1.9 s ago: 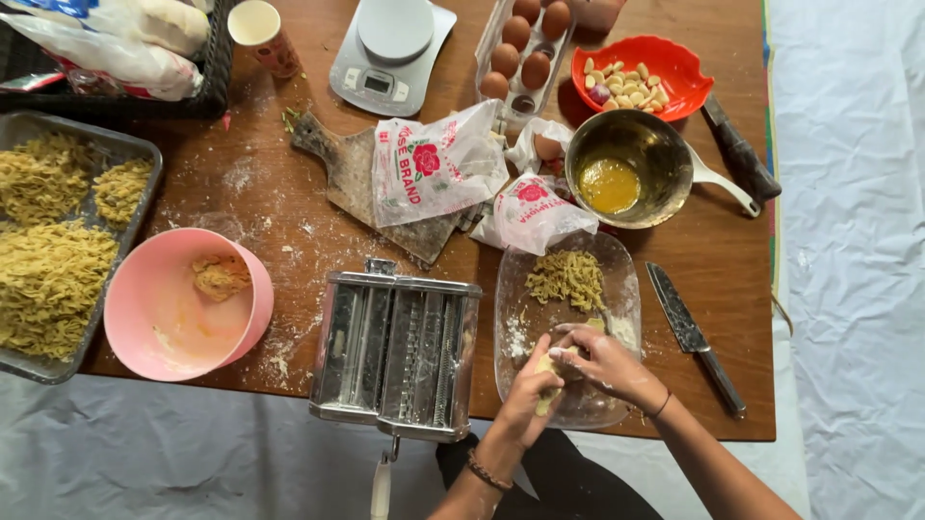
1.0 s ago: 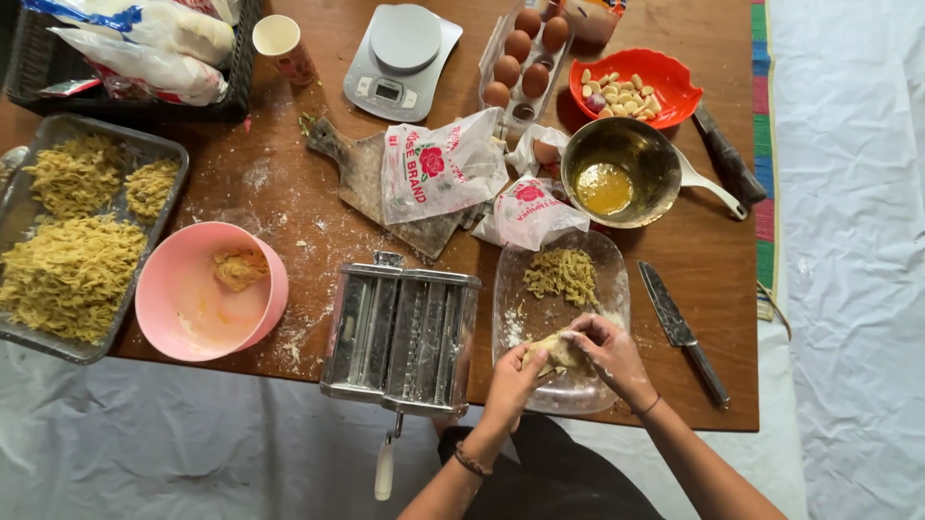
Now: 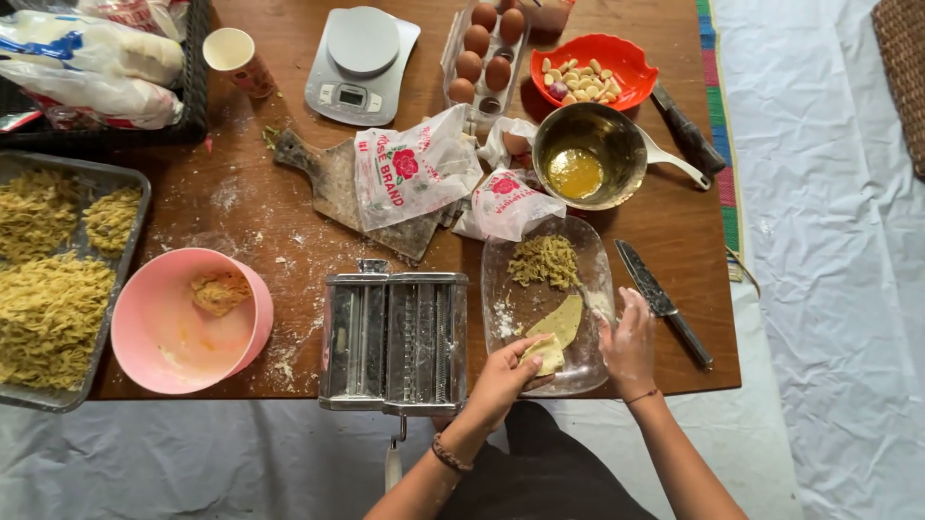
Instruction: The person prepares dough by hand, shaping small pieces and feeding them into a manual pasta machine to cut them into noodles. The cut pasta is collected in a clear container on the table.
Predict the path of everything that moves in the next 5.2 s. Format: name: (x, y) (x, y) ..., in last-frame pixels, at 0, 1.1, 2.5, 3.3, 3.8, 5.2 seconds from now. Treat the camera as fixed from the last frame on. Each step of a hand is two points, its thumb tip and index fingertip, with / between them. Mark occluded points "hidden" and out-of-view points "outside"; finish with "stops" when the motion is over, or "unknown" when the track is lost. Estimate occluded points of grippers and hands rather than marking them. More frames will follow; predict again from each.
clear plastic container: (546, 305) (492, 333) (477, 333) stops
white-handled pasta machine crank: (393, 465) (393, 465) (393, 465) (366, 472) (322, 491) outside
thick flattened dough piece: (542, 355) (467, 395) (397, 338) stops
left hand: (544, 362)/(553, 337) (458, 402)/(473, 369) (378, 340)/(399, 314) (367, 329)/(380, 303) (377, 329)/(391, 305) (385, 336)/(399, 313)
right hand: (601, 317)/(620, 291) (538, 343)/(536, 334) (446, 444)/(446, 437) (354, 479)/(373, 458) (309, 516)/(320, 498) outside

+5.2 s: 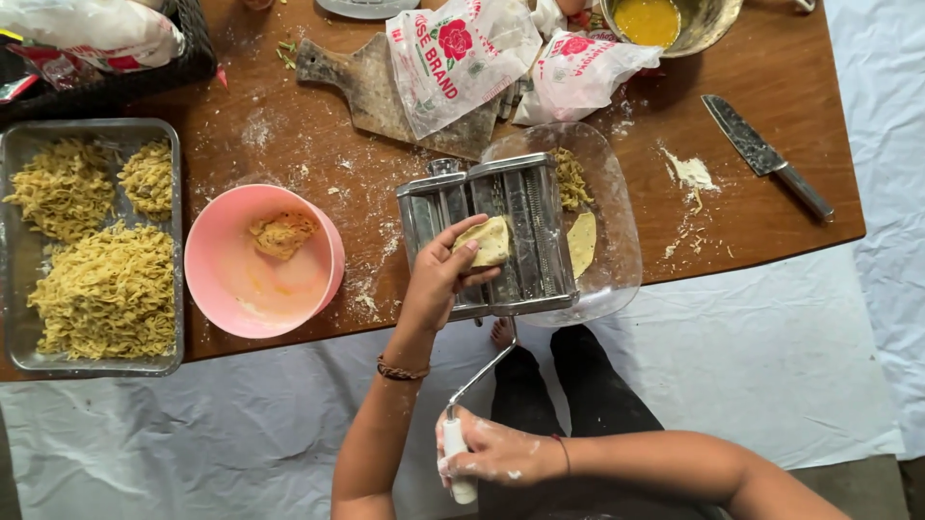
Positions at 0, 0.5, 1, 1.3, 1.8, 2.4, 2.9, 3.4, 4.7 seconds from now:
white-handled pasta machine crank: (455, 451) (496, 459) (613, 440) (615, 398) (515, 383) (436, 435) (470, 462) (456, 451) (611, 441)
left hand: (479, 244)/(485, 220) (475, 244)/(482, 221) (473, 244)/(476, 221) (475, 244)/(478, 218) (475, 241)/(477, 214) (481, 253)/(475, 234) (483, 250)/(481, 232) (497, 261)/(489, 234) (505, 275)/(467, 212)
right hand: (441, 468)/(446, 445) (480, 487)/(483, 462) (596, 457)/(595, 435) (603, 411)/(588, 383) (508, 386)/(508, 379) (434, 470)/(428, 438) (456, 492)/(456, 468) (442, 472)/(445, 448) (603, 469)/(595, 441)

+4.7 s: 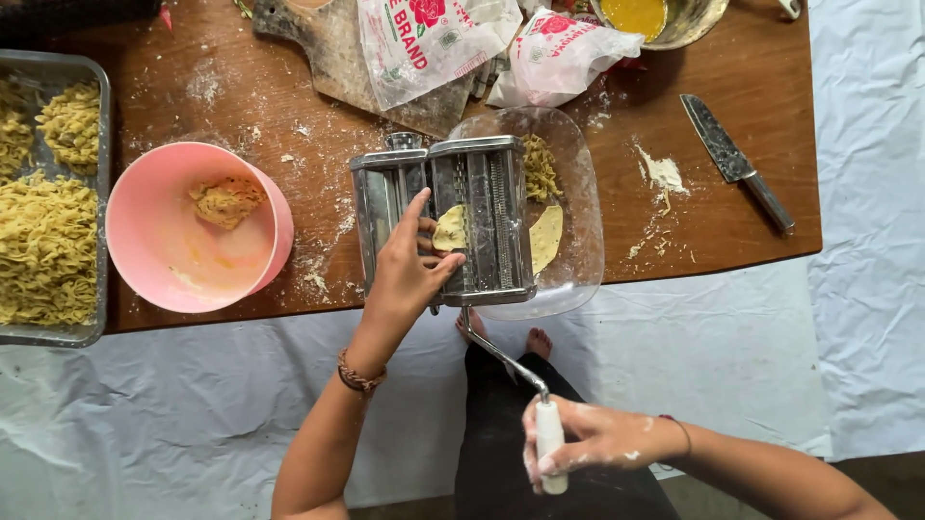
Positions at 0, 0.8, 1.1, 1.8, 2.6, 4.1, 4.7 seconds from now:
white-handled pasta machine crank: (549, 441) (490, 367) (446, 372) (384, 437) (409, 451) (446, 453) (570, 416)
left hand: (461, 260)/(425, 189) (460, 257)/(433, 199) (462, 259)/(439, 196) (462, 262)/(439, 200) (462, 265)/(438, 202) (468, 270)/(445, 211) (467, 267)/(443, 212)
right hand: (540, 469)/(535, 439) (475, 385)/(491, 380) (429, 385)/(449, 395) (386, 473)/(372, 448) (408, 488)/(397, 457) (434, 488)/(433, 463) (560, 446)/(565, 420)

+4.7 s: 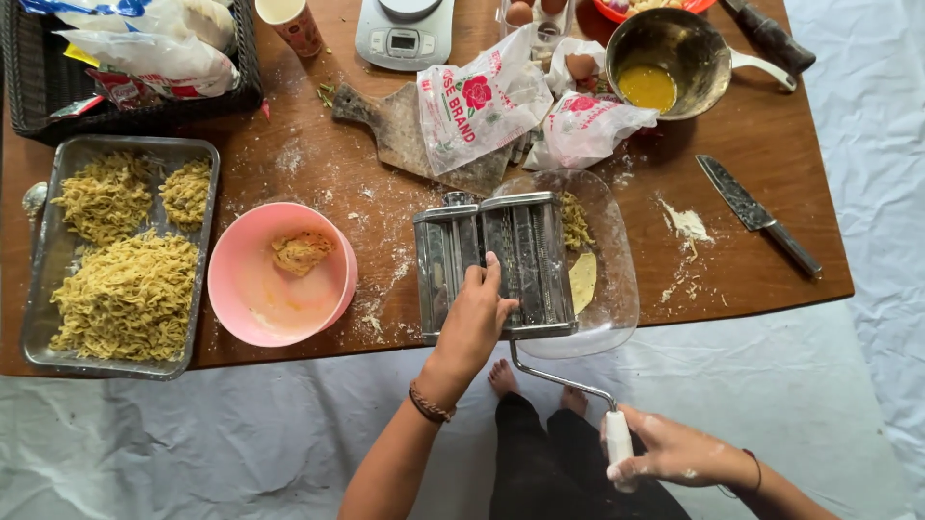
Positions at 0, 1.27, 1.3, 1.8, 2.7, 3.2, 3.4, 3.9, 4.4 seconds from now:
clear plastic container: (577, 263) (577, 263) (577, 263) (577, 263) (574, 261) (569, 261) (566, 262) (567, 265) (617, 250)
white-handled pasta machine crank: (619, 445) (482, 411) (483, 411) (497, 408) stops
left hand: (514, 302)/(493, 254) (518, 304)/(501, 251) (517, 304)/(501, 251) (511, 303)/(490, 247) (508, 299)/(481, 264) (506, 297)/(477, 272) (505, 297)/(475, 276) stops
right hand: (611, 475)/(614, 450) (485, 415)/(492, 413) (484, 413)/(496, 410) (545, 383)/(545, 375) (636, 325)/(646, 331) (617, 281)/(622, 270) (607, 285)/(616, 277) (619, 280)/(616, 267) (676, 265)/(671, 251)

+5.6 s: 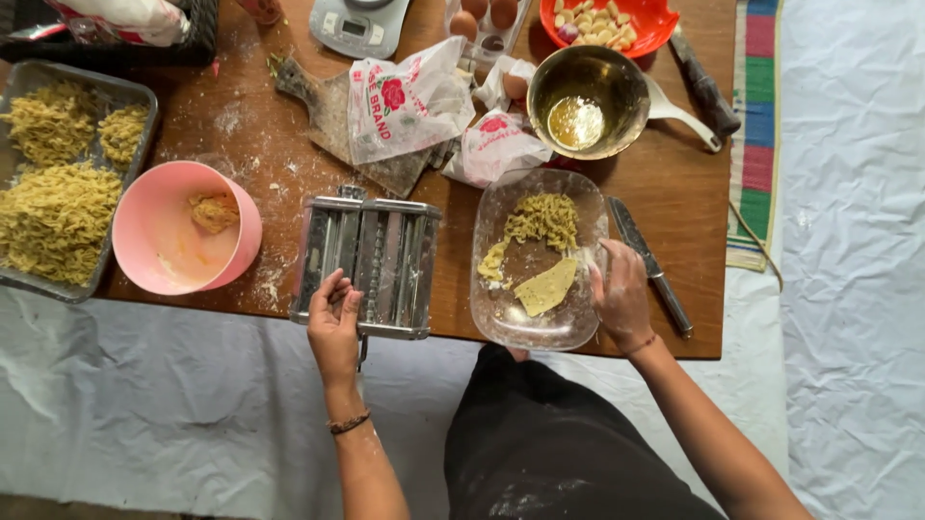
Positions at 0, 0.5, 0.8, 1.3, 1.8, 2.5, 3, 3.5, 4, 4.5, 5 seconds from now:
left hand: (355, 294)/(339, 274) (353, 298)/(336, 278) (353, 301)/(337, 282) (352, 300)/(337, 280) (351, 306)/(335, 289) (416, 351)/(427, 342) (473, 320)/(491, 316) (482, 305)/(500, 301) (495, 273)/(501, 262) (507, 269)/(501, 256) (513, 276)/(506, 277)
right hand: (593, 265)/(600, 239) (509, 250)/(504, 243) (515, 194)/(498, 175) (488, 208)/(501, 203) (503, 216)/(510, 202) (510, 260)/(491, 253) (510, 257)/(490, 249) (496, 263)/(499, 256) (517, 262)/(513, 250) (514, 260)/(518, 243) (506, 267)/(508, 247)

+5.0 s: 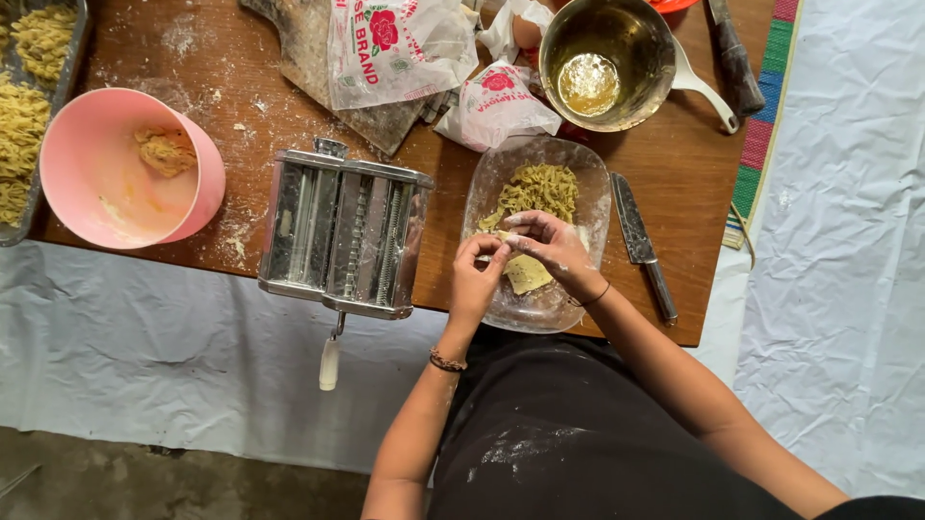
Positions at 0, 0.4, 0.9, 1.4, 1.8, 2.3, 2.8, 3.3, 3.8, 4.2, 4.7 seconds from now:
small clump of cut noodle strands: (502, 237) (502, 237) (505, 236) (509, 240) (505, 236) (514, 240) (521, 245) (519, 238) (488, 226) (481, 224) (498, 209)
left hand: (510, 246)/(502, 247) (511, 245)/(506, 246) (499, 238)/(504, 234) (507, 240)/(502, 229) (505, 240)/(493, 226) (514, 246)/(505, 229) (502, 252)/(502, 236) (509, 260)/(517, 246) (503, 261)/(505, 250) (493, 258)/(496, 244) (500, 221)/(492, 205)
right hand: (506, 239)/(509, 217) (514, 236)/(509, 223) (513, 244)/(513, 216) (517, 254)/(509, 221) (513, 253)/(510, 237) (521, 240)/(519, 239) (556, 211)/(550, 208) (538, 228)/(533, 226) (493, 218)/(493, 208) (483, 226)/(486, 213) (497, 219)/(497, 205)

